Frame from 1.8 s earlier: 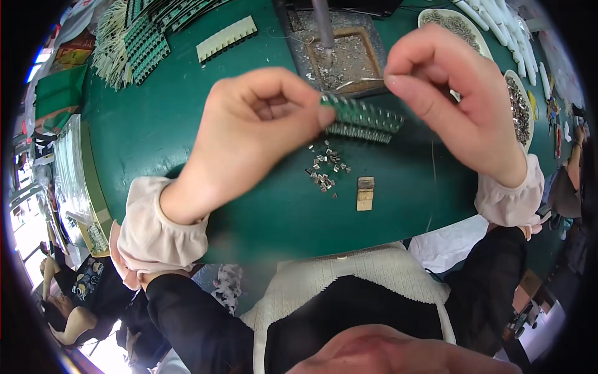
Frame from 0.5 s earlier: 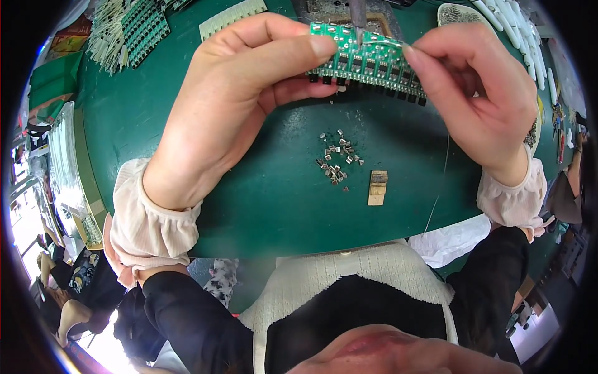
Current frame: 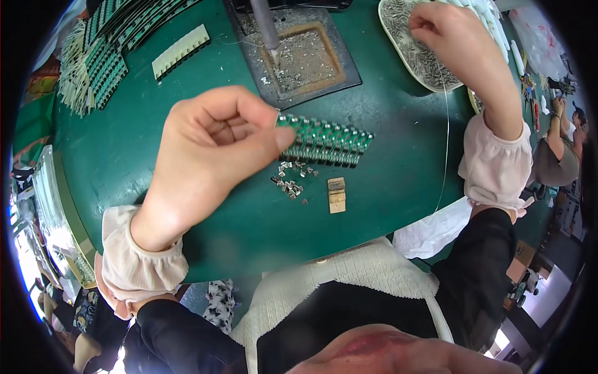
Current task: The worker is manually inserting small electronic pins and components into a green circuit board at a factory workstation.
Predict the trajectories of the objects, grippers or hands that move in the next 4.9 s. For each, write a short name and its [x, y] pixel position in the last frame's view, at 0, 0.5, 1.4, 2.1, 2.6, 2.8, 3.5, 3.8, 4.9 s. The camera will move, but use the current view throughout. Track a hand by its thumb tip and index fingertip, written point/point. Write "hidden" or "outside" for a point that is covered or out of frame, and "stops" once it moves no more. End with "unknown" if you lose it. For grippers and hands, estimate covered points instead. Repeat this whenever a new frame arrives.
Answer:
green circuit board strip: [323, 141] [334, 161] [343, 140] [331, 155] [336, 130] [316, 87] [306, 71] [316, 76] [336, 138]
thin solder wire: [445, 89] [447, 109] [385, 133] [354, 134] [344, 66] [328, 67] [327, 54] [343, 39] [371, 95]
left hand: [281, 143]/[274, 132] [290, 175]/[295, 168] [285, 175]/[312, 154] [287, 181]/[306, 154] [288, 147]/[294, 135] [271, 92]/[267, 84] [231, 65]/[240, 68] [242, 69]/[250, 71] [281, 170]/[302, 148]
right hand: [419, 33]/[424, 29] [413, 35]/[417, 34] [360, 106]/[358, 94] [342, 148]/[339, 139] [362, 74]/[372, 64] [355, 79]/[367, 66] [368, 61]/[362, 44] [373, 54]/[374, 38] [349, 104]/[343, 90]

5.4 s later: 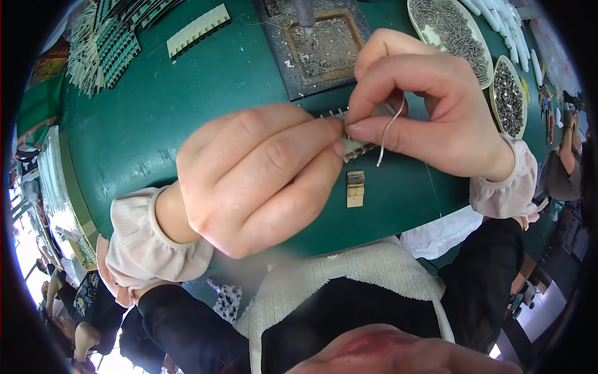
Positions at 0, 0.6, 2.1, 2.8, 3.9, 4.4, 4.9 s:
green circuit board strip: [353, 142] [350, 142] [347, 51] [340, 130] [313, 121] [319, 124] [316, 126]
thin solder wire: [387, 129] [384, 132] [360, 47] [466, 73] [465, 111] [464, 115] [468, 111]
left hand: [299, 159]/[327, 139] [299, 176]/[329, 140] [267, 43]/[281, 50] [281, 139]/[285, 129] [274, 136]/[295, 120] [282, 154]/[307, 129] [286, 155]/[307, 134]
right hand: [360, 137]/[360, 121] [364, 139]/[365, 124] [406, 59]/[396, 41] [452, 27]/[457, 26] [433, 28]/[437, 29] [434, 24]/[435, 25] [442, 30]/[443, 26]

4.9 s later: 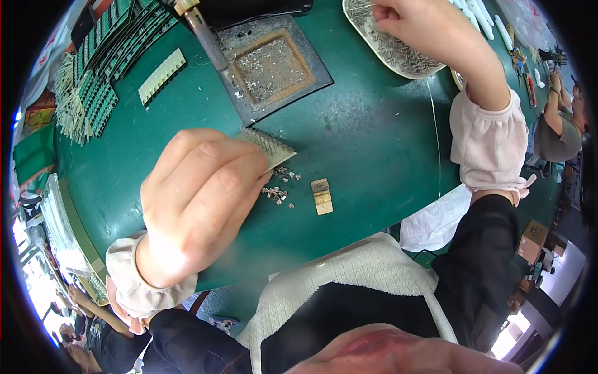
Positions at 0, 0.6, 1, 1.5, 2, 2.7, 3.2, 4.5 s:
green circuit board strip: [268, 148] [273, 152] [274, 141] [261, 124] [251, 126] [254, 140] [255, 143] [265, 127]
thin solder wire: [432, 95] [429, 99] [407, 89] [334, 132] [320, 137] [329, 152] [294, 81] [285, 67]
left hand: [249, 178]/[257, 158] [252, 179]/[259, 160] [250, 176]/[258, 158] [254, 174]/[263, 159] [256, 179]/[267, 157] [274, 185]/[277, 170] [267, 173]/[268, 179] [208, 97]/[217, 91]
right hand: [387, 21]/[389, 16] [382, 31]/[386, 29] [369, 25]/[374, 18] [315, 131]/[303, 118] [309, 147]/[301, 136] [309, 170]/[315, 147] [303, 95]/[310, 75] [286, 98]/[290, 77]

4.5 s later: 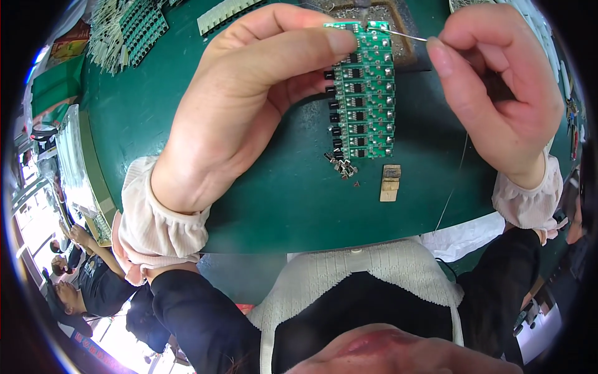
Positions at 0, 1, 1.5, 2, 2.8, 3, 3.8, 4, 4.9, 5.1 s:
green circuit board strip: [363, 91] [393, 120] [200, 113] hidden hidden hidden hidden hidden hidden hidden
green circuit board strip: [227, 12] [227, 12] [227, 12] [227, 12] [243, 15] [253, 22] [312, 70] [333, 61] [360, 82] [356, 83]
thin solder wire: [407, 36] [405, 30] [403, 52] [416, 61] [394, 156] [406, 131] [370, 146] [363, 156] [394, 109] [392, 104]
small wooden jig with metal tip: [390, 183] [390, 183] [390, 183] [390, 183] [390, 183] [390, 183] [327, 87] [348, 80] [376, 100] [375, 99]
left hand: [303, 37]/[313, 35] [342, 141]/[364, 124] [207, 141]/[200, 144] [92, 213]/[86, 210] [236, 23]/[230, 11] [205, 14]/outside [320, 84]/[305, 61] [332, 75]/[321, 51] [362, 94]/[359, 66] [358, 106]/[361, 67]
right hand: [398, 68]/[412, 49] [410, 55]/[423, 45] [422, 70]/[428, 70] [435, 82]/[440, 81] [412, 151]/[397, 141] [429, 133]/[411, 118] [381, 139]/[380, 124] [380, 150]/[380, 138] [395, 116]/[387, 93] [396, 113]/[386, 83]

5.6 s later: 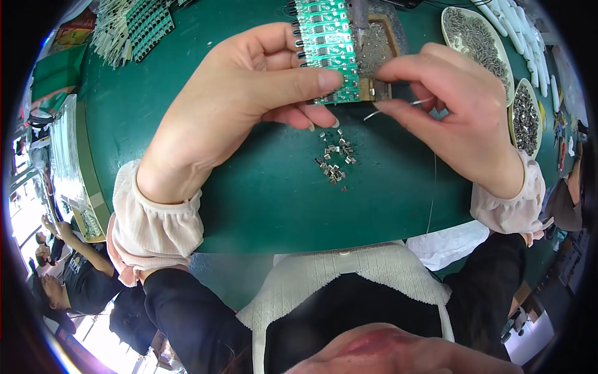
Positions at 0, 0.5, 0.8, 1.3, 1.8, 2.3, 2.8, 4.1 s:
green circuit board strip: [328, 47] [338, 60] [338, 54] [333, 35] [352, 41] [349, 41] [348, 44] [334, 64]
thin solder wire: [411, 104] [404, 141] [406, 131] [391, 57] [400, 51] [392, 46] [406, 36] [387, 132]
small wooden jig with metal tip: [374, 90] [378, 104] [377, 96] [373, 51] [378, 41] [376, 37] [376, 40] [368, 88]
left hand: [330, 77]/[334, 50] [341, 90]/[346, 69] [337, 87]/[341, 65] [339, 45]/[324, 21] [339, 34]/[324, 5] [335, 29]/outside [334, 27]/outside [340, 87]/[346, 43]
right hand: [392, 97]/[384, 71] [388, 118]/[375, 87] [387, 112]/[376, 80] [429, 73]/[431, 66] [427, 71]/[435, 67] [415, 78]/[426, 68] [407, 99]/[418, 88] [387, 114]/[381, 105]

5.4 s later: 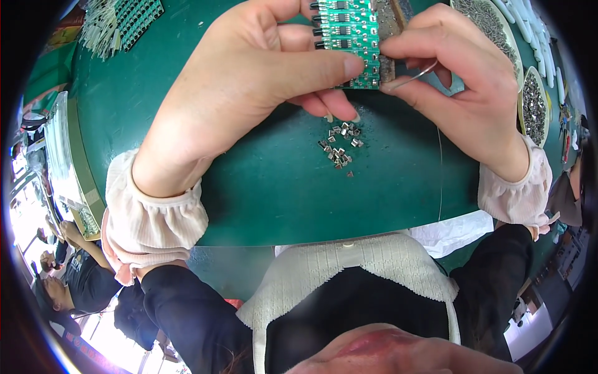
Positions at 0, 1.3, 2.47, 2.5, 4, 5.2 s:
green circuit board strip: [349, 39] [362, 20] [367, 27] [365, 28] [347, 41] [349, 23]
thin solder wire: [416, 77] [397, 14] [361, 125] [357, 129] [418, 59] [394, 22]
small wooden jig with metal tip: [386, 71] [388, 12] [395, 20] [393, 22] [387, 69] [388, 31]
left hand: [351, 66]/[348, 32] [351, 7]/outside [357, 6]/outside [359, 10]/outside [346, 74]/[352, 42] [354, 35]/outside
right hand: [398, 85]/[392, 47] [409, 40]/[424, 30] [373, 120]/[365, 106] [366, 123]/[359, 110] [387, 89]/[383, 63] [413, 45]/[424, 35]

